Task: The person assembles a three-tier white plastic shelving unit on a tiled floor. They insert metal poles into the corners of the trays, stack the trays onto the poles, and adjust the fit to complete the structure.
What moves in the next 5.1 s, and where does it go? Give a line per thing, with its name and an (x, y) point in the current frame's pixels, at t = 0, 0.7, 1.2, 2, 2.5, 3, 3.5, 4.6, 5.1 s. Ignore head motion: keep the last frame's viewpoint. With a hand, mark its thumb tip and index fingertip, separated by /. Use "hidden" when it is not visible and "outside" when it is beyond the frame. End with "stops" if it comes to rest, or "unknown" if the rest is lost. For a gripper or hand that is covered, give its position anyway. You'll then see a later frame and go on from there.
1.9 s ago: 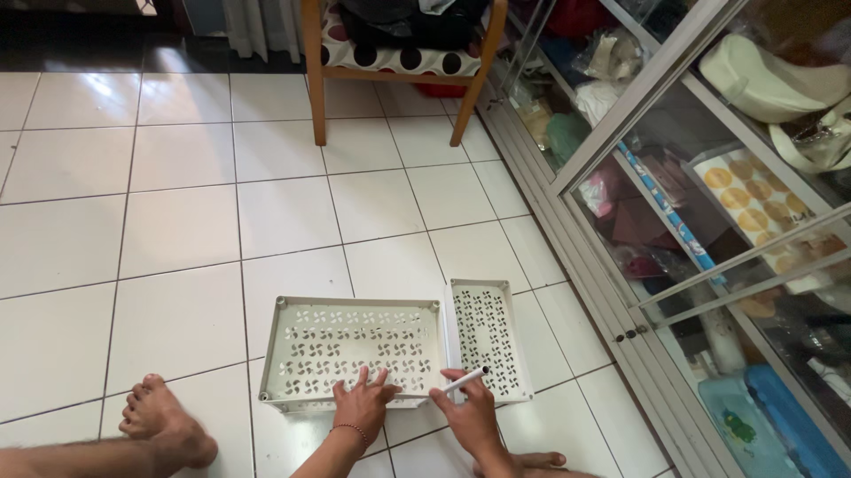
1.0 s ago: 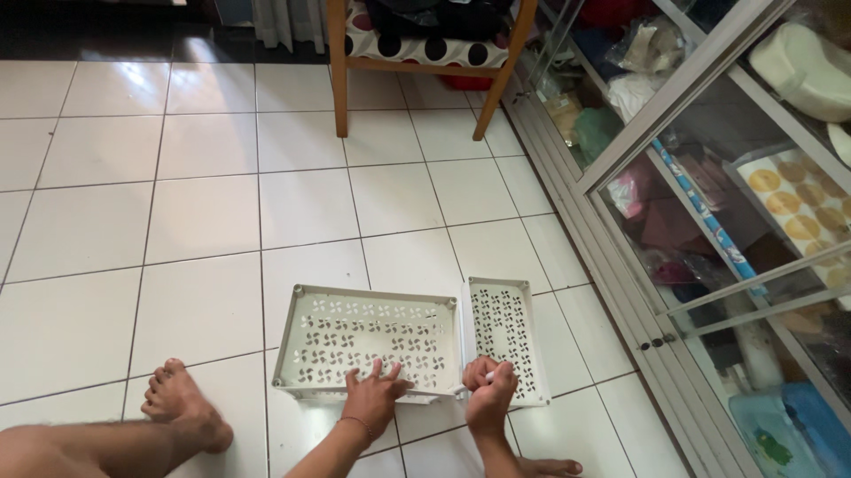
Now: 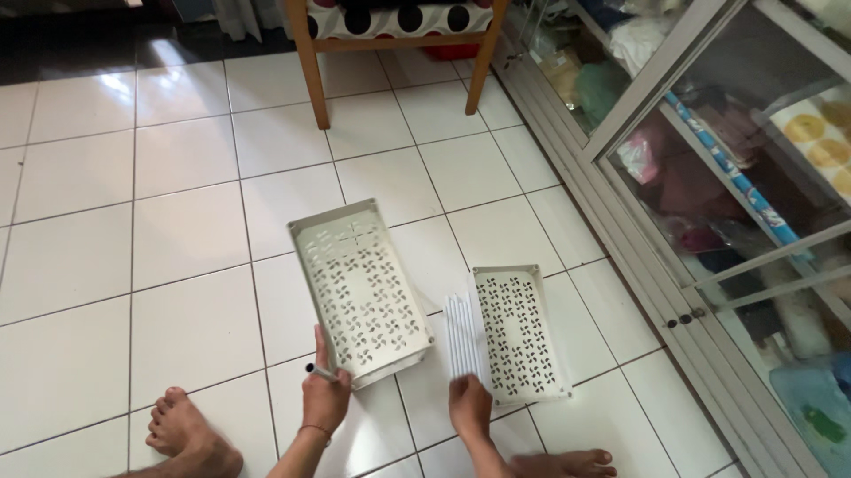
white perforated shelf unit base: (362, 292) (382, 296) (380, 293) (379, 318) (378, 321) (362, 337) (366, 334) (355, 326) (342, 321)
white metal pole: (323, 373) (315, 386) (323, 373) (325, 386) (328, 389) (307, 397) (305, 393) (239, 355) (211, 303)
white metal pole: hidden hidden (466, 368) (482, 363) (452, 387) (453, 390) (460, 379) (349, 411) (275, 395)
left hand: (342, 373)/(313, 323) (337, 375)/(323, 323) (339, 371)/(325, 320) (328, 400)/(320, 338) (331, 399)/(321, 340) (334, 371)/(323, 382) (327, 355)/(322, 400) (382, 404)/(357, 380) (298, 401)/(278, 377)
right hand: (456, 376)/(458, 382) (445, 400)/(450, 398) (448, 392)/(452, 388) (438, 394)/(444, 392) (427, 401)/(435, 397) (419, 375)/(438, 392) (449, 347)/(455, 391) (319, 398)/(331, 414) (473, 373)/(474, 382)

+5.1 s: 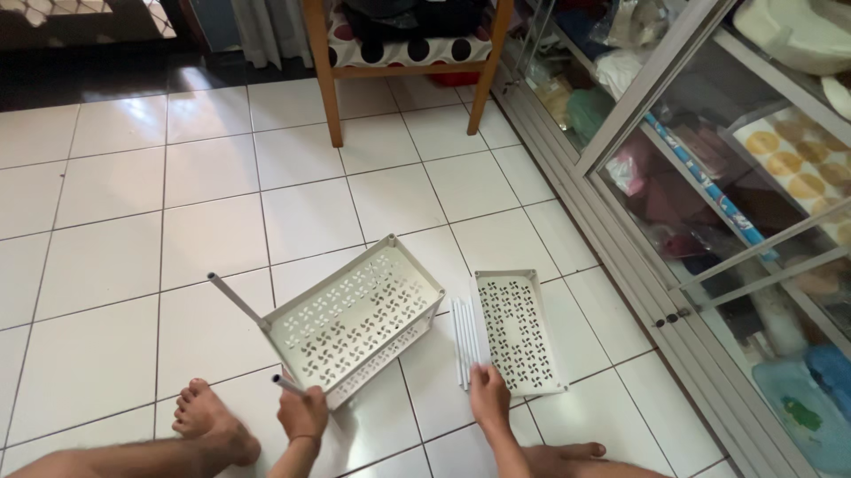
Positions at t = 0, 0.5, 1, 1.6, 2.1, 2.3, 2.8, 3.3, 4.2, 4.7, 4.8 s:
white perforated shelf unit base: (352, 319) (348, 303) (349, 325) (354, 320) (361, 316) (369, 326) (381, 344) stops
white metal pole: (237, 300) (261, 234) (251, 255) (263, 245) (264, 237) (265, 251) (277, 268) (277, 268) (277, 268) (277, 268) (289, 256)
white metal pole: (291, 386) (257, 343) (263, 373) (263, 363) (258, 353) (263, 364) (269, 374) (269, 379) (246, 359) (246, 352) (253, 340)
white metal pole: hidden hidden hidden hidden (517, 328) (529, 326) (514, 351) (493, 365) (485, 366) stops
left hand: (313, 391)/(294, 371) (284, 356)/(270, 329) (267, 383)/(240, 374) (273, 377)/(244, 357) (285, 363)/(274, 334) (292, 369)/(280, 337) (297, 382)/(291, 346) (297, 383)/(290, 348) (283, 328)/(284, 357) (274, 318)/(275, 358) (275, 311)/(276, 349)
right hand: (473, 365)/(474, 375) (461, 378)/(459, 375) (458, 363)/(458, 356) (455, 375)/(462, 377) (491, 324)/(488, 334) (500, 323)/(499, 332) (486, 357)/(490, 366) (468, 372)/(472, 374) (482, 327)/(487, 360) (486, 328)/(488, 367) (485, 330)/(485, 368)

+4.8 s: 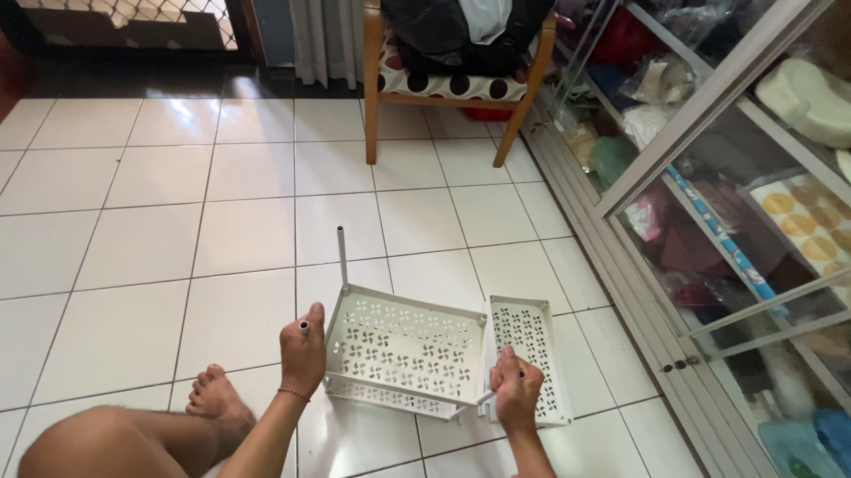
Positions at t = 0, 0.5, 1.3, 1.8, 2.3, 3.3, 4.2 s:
white perforated shelf unit base: (406, 349) (386, 342) (405, 305) (410, 308) (414, 307) (421, 340) (420, 342)
white metal pole: (343, 258) (347, 235) (440, 201) (477, 246) stops
white metal pole: (304, 328) (286, 308) (368, 203) (396, 219) stops
white metal pole: (503, 386) (456, 395) (360, 354) (350, 380) (354, 372) (369, 379) (368, 379)
white metal pole: hidden hidden hidden (475, 378) (459, 385) (505, 388) (488, 401)
left hand: (317, 308)/(312, 345) (431, 434)/(383, 388) (372, 363)/(360, 328) (371, 370)/(363, 327) (370, 367)/(365, 326) (375, 394)/(370, 354) (376, 397)/(370, 360)
right hand: (509, 349)/(506, 385) (449, 367)/(438, 400) (475, 391)/(476, 397) (462, 418)/(467, 413) (454, 428)/(464, 411) (464, 405)/(469, 400) (460, 417)/(467, 411)

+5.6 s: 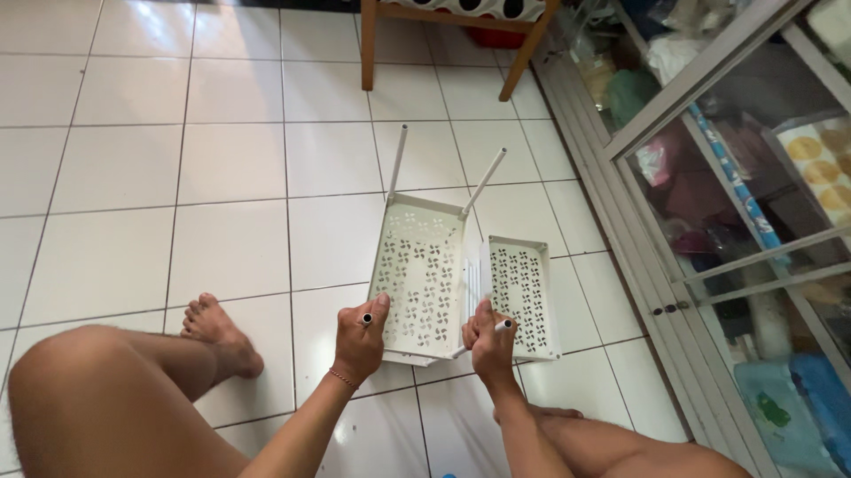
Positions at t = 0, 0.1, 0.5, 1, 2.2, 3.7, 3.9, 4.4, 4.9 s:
white perforated shelf unit base: (418, 279) (418, 275) (416, 271) (419, 272) (420, 253) (416, 245) (406, 252) (397, 249) (377, 250)
white metal pole: (484, 181) (484, 181) (484, 181) (484, 181) (495, 193) (485, 201) stops
white metal pole: (398, 161) (398, 161) (398, 161) (398, 161) (428, 143) (418, 146) stops
white metal pole: (367, 320) (367, 320) (366, 317) (367, 319) (323, 259) (310, 236) stops
white metal pole: (487, 335) (485, 339) (486, 350) (489, 341) (395, 320) (371, 332) (363, 344) (367, 331) (360, 315)
white perforated plastic tray: (521, 296) (521, 296) (521, 296) (521, 296) (521, 296) (520, 300) (520, 302) (538, 263) (598, 159)
left hand: (384, 296)/(372, 331) (382, 295)/(372, 331) (382, 294)/(376, 328) (386, 299)/(377, 330) (410, 322)/(411, 331) (395, 314)/(392, 325) (389, 325)/(388, 334) (389, 310)/(379, 330) (376, 299)/(367, 289)
right hand: (487, 301)/(485, 336) (483, 306)/(483, 342) (476, 319)/(478, 353) (480, 311)/(484, 347) (487, 300)/(480, 307) (496, 343)/(489, 353) (495, 350)/(488, 352) (527, 323)/(522, 326) (600, 269)/(586, 270)

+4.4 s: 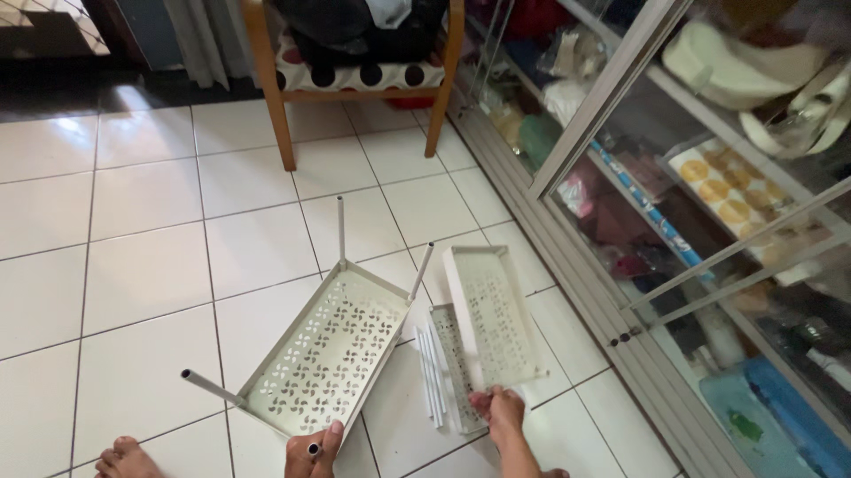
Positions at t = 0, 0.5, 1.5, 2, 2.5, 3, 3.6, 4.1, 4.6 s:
white perforated shelf unit base: (328, 355) (287, 383) (306, 452) outside outside outside outside outside outside
white metal pole: (420, 271) (420, 271) (420, 271) (420, 271) (420, 271) (420, 271) (448, 408) (451, 415) (404, 418)
white metal pole: (314, 450) (293, 446) (202, 458) (185, 453) (189, 452) (199, 442) (216, 435) (224, 432) (196, 404)
white perforated plastic tray: (493, 316) (520, 214) (389, 280) (330, 319) (314, 324) (323, 324) (343, 324) (349, 324) (322, 325)
left hand: (335, 418)/(328, 444) (307, 424)/(300, 410) (167, 407)/(191, 433) (104, 385)/(187, 361) (116, 373)/(163, 378) (143, 379)/(185, 388) (168, 374)/(205, 389) (175, 372)/(210, 384) (338, 430)/(320, 409)
right hand: (494, 385)/(489, 390) (544, 328)/(531, 330) (519, 382)/(511, 390) (470, 397)/(470, 408) (459, 393)/(466, 412) (462, 375)/(460, 385) (494, 390)/(470, 387) (489, 396)/(463, 376) (443, 427)/(422, 401)

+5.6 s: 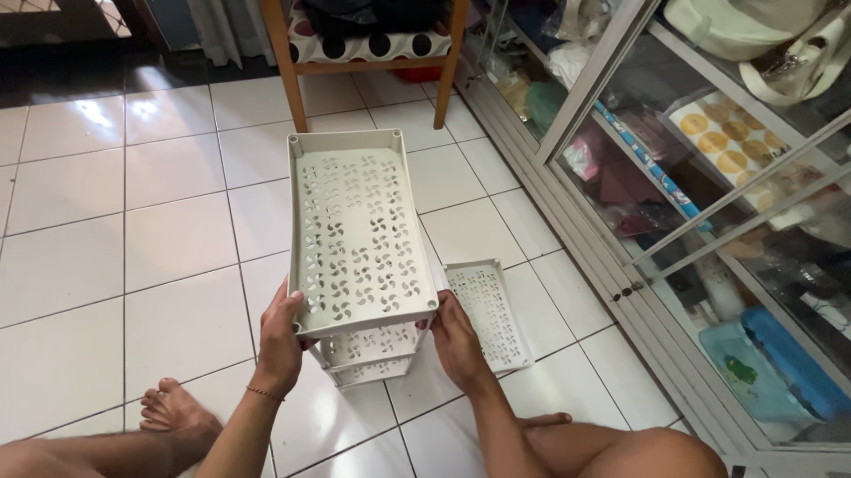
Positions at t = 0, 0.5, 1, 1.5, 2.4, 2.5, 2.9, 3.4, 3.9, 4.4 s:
white perforated shelf unit base: (372, 351) (360, 358) (359, 362) (358, 361) (346, 364) (346, 364) (345, 364) (342, 364) (344, 365) (332, 363)
left hand: (295, 293)/(309, 266) (295, 294)/(306, 265) (294, 295)/(311, 267) (295, 295)/(312, 268) (290, 296)/(304, 269) (290, 295)/(304, 270) (291, 296)/(304, 269) (291, 297)/(304, 271) (292, 295)/(292, 267) (416, 337)/(439, 292)
right hand: (451, 297)/(426, 309) (441, 315)/(422, 305) (440, 297)/(413, 300) (438, 297)/(412, 296) (435, 330)/(418, 330) (432, 329)/(414, 320) (451, 308)/(413, 320) (446, 306)/(412, 304) (429, 336)/(421, 328) (424, 345)/(420, 344)

